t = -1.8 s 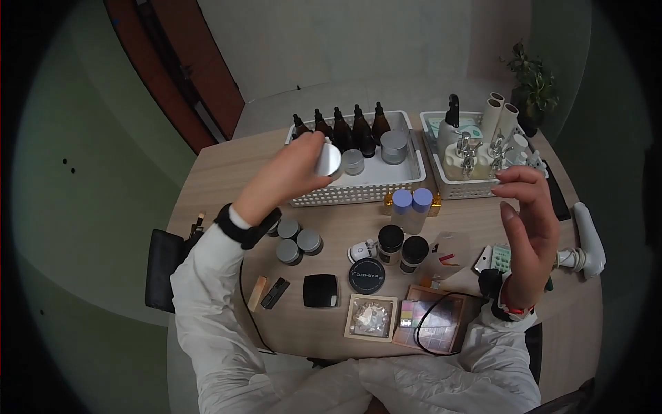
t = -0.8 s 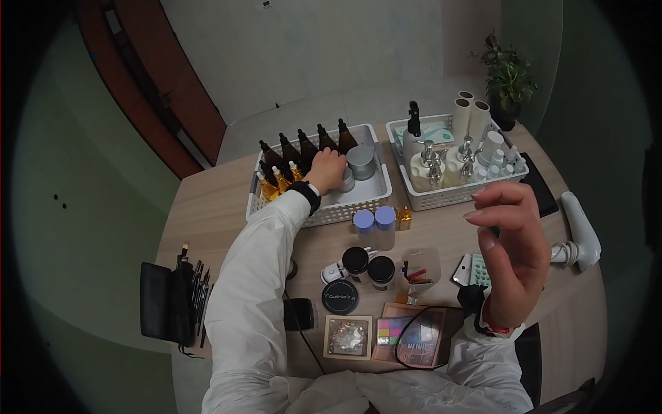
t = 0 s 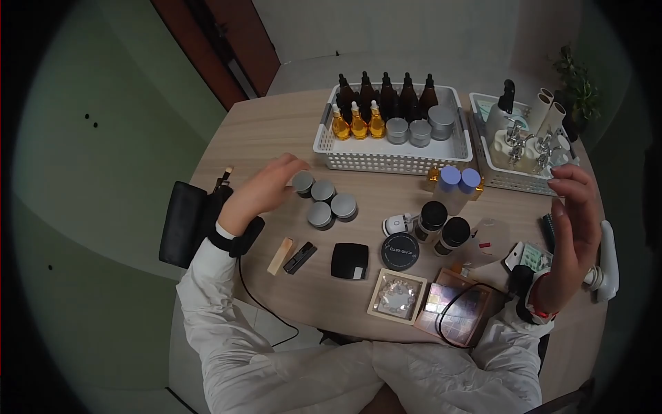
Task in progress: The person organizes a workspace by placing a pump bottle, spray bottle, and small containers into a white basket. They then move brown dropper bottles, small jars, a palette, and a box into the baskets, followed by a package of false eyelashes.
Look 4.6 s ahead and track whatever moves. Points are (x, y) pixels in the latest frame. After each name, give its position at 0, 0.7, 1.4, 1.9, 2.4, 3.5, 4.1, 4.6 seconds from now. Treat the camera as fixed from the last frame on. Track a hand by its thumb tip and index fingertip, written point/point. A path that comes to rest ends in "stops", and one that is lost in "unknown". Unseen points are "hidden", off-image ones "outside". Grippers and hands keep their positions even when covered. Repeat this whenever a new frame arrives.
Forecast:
small dark jar with silver lid: (302, 184) (284, 140) (345, 143) stops
small dark jar with silver lid: (323, 191) (323, 191) (323, 191) (323, 191) (326, 190) (366, 142) stops
small dark jar with silver lid: (320, 215) (320, 215) (320, 215) (320, 215) (320, 215) (320, 215) (320, 217) (316, 151)
left hand: (295, 193)/(307, 170) (287, 156)/(292, 131) (343, 149)/(347, 135) (338, 136)/(339, 126) (329, 201)/(328, 185) (361, 150)/(369, 137) (321, 225)/(318, 196) (318, 166)/(317, 136)

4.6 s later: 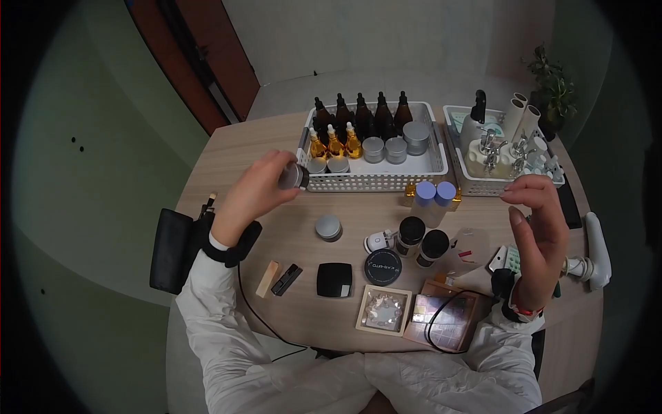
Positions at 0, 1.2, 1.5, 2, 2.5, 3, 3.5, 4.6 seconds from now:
small dark jar with silver lid: (294, 177) (364, 162) stops
small dark jar with silver lid: (329, 228) (329, 228) (329, 228) (330, 227) (385, 145) (394, 158) (414, 165) (412, 166)
left hand: (297, 192)/(294, 163) (361, 170)/(365, 153) (348, 167)/(350, 152) (327, 240)/(341, 216) (382, 157)/(389, 132) (394, 168)/(395, 147) (410, 173)/(415, 156) (380, 174)/(374, 172)

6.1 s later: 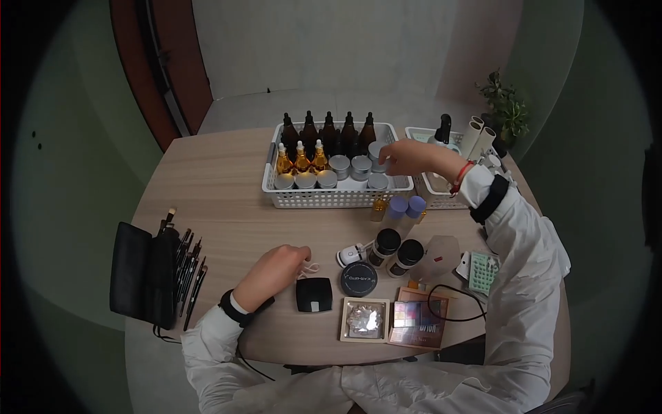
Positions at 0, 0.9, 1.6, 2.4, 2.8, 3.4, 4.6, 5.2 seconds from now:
small dark jar with silver lid: (378, 183) (347, 184) stops
left hand: (304, 267)/(304, 260) (291, 308)/(289, 288) (295, 317)/(292, 297) (293, 318)/(289, 298) (293, 317)/(288, 297) (291, 318)/(287, 297) (290, 322)/(296, 294) (302, 352)/(298, 315)
right hand: (389, 174)/(383, 164) (356, 190)/(354, 178) (348, 185)/(331, 165) (315, 188)/(309, 187) (307, 187)/(298, 188) (306, 180)/(306, 184) (406, 141)/(387, 127) (409, 260)/(388, 229)

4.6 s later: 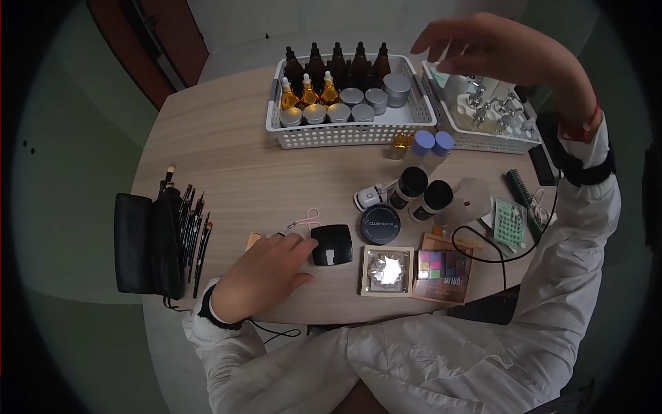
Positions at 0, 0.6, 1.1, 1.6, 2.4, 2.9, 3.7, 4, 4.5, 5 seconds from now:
black-capped bottle with dark label: (409, 186) (409, 186) (406, 190) (404, 191) (401, 193) (401, 195) (402, 192) (385, 196) (314, 165) (304, 175)
black-capped bottle with dark label: (432, 200) (432, 200) (425, 211) (423, 212) (422, 214) (421, 216) (425, 215) (414, 222) (351, 191) (337, 194)
left hand: (307, 281)/(313, 248) (323, 315)/(316, 274) (339, 287)/(306, 248) (341, 285)/(312, 248) (341, 285)/(314, 249) (341, 285)/(314, 248) (333, 296)/(307, 255) (314, 302)/(291, 236) (335, 186)/(305, 129) (315, 192)/(285, 132)
right hand: (443, 64)/(419, 48) (439, 205)/(417, 169) (424, 211)/(404, 171) (414, 209)/(406, 170) (404, 216)/(402, 171) (406, 212)/(405, 179) (412, 212)/(407, 174) (398, 223)/(388, 184) (327, 180)/(306, 142) (314, 187)/(291, 156)

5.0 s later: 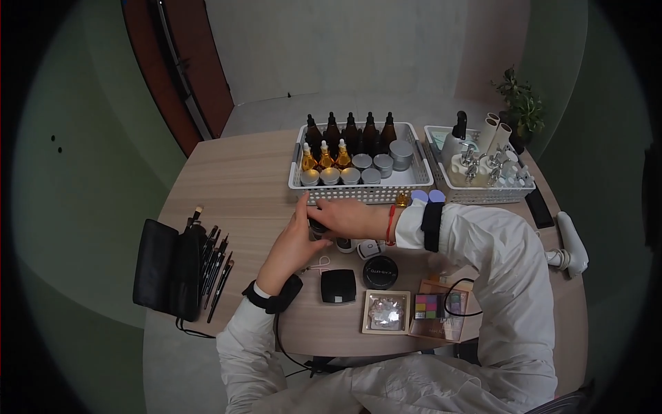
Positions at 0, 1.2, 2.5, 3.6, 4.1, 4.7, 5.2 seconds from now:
black-capped bottle with dark label: (319, 228) (326, 226) (395, 157) (395, 168) (395, 168) (395, 168) (406, 168)
black-capped bottle with dark label: (345, 244) (348, 237) (413, 167) (410, 164) (412, 162) stops
left hand: (327, 241)/(305, 191) (325, 232)/(316, 204) (314, 238)/(292, 187) (316, 247)/(296, 193) stops
right hand: (326, 238)/(308, 210) (326, 237)/(314, 211) (398, 161)/(392, 141) (411, 175)/(396, 152) (419, 167)/(409, 152) (418, 160)/(404, 139) (413, 177)/(403, 160)

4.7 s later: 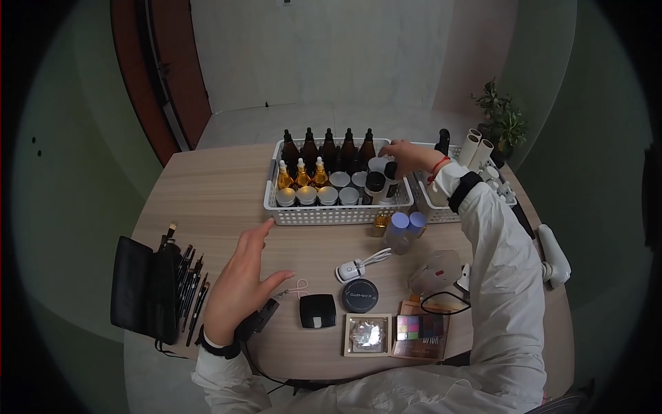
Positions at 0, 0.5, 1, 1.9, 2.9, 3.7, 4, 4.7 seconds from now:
black-capped bottle with dark label: (373, 187) (386, 187) (397, 190) stops
black square compact: (318, 310) (318, 310) (318, 310) (318, 310) (318, 310) (320, 310) (311, 318) (355, 315)
right hand: (399, 179)/(384, 157) (393, 197)/(383, 179) (397, 193)/(393, 172) (394, 172)/(386, 155) (394, 181)/(384, 160) (464, 271)/(458, 237) (486, 268)/(481, 240) (400, 320)/(364, 266)

